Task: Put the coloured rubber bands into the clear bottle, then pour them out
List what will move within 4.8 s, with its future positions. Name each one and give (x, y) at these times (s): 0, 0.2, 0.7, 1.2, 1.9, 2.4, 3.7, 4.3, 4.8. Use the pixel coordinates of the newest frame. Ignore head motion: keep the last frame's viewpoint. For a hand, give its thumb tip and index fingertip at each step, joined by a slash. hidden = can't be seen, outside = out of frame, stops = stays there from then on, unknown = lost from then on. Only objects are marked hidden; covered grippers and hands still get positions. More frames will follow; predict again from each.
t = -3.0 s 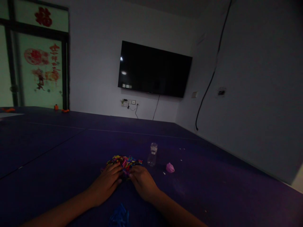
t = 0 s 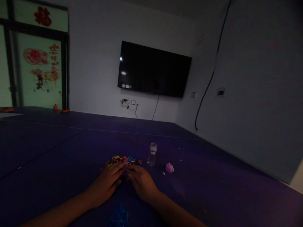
pile of multicoloured rubber bands: (123, 163) (123, 163) (121, 163) (120, 167) (120, 167) (128, 168) stops
left hand: (118, 181)/(128, 170) (119, 181)/(129, 170) (119, 182)/(130, 174) (122, 200)/(128, 204) (120, 216)/(124, 220) (122, 170)/(128, 168) (119, 166)/(126, 162) (123, 169)/(129, 163) (120, 166)/(125, 164)
right hand: (129, 175)/(123, 174) (129, 176)/(123, 177) (128, 177)/(124, 180) (130, 174)/(126, 179) (138, 172)/(130, 166) (136, 170)/(130, 169) (138, 166)/(129, 164) (138, 168)/(130, 168) (138, 166)/(131, 164)

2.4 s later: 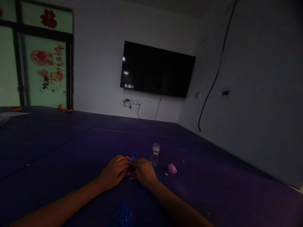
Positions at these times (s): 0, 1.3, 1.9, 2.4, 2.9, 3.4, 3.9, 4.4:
left hand: (124, 169)/(130, 167) (121, 165)/(128, 161) (125, 169)/(131, 163) (123, 165)/(127, 163) (122, 163)/(127, 161) (125, 170)/(132, 166) (121, 159)/(121, 165) (124, 164)/(129, 165)

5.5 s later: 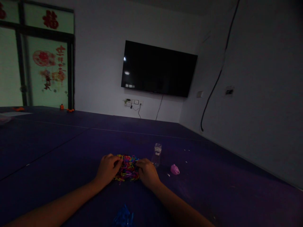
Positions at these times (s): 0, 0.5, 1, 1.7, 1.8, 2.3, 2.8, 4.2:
left hand: (122, 160)/(122, 164) (124, 162)/(125, 165) (124, 163)/(126, 166) (125, 165)/(127, 166) stops

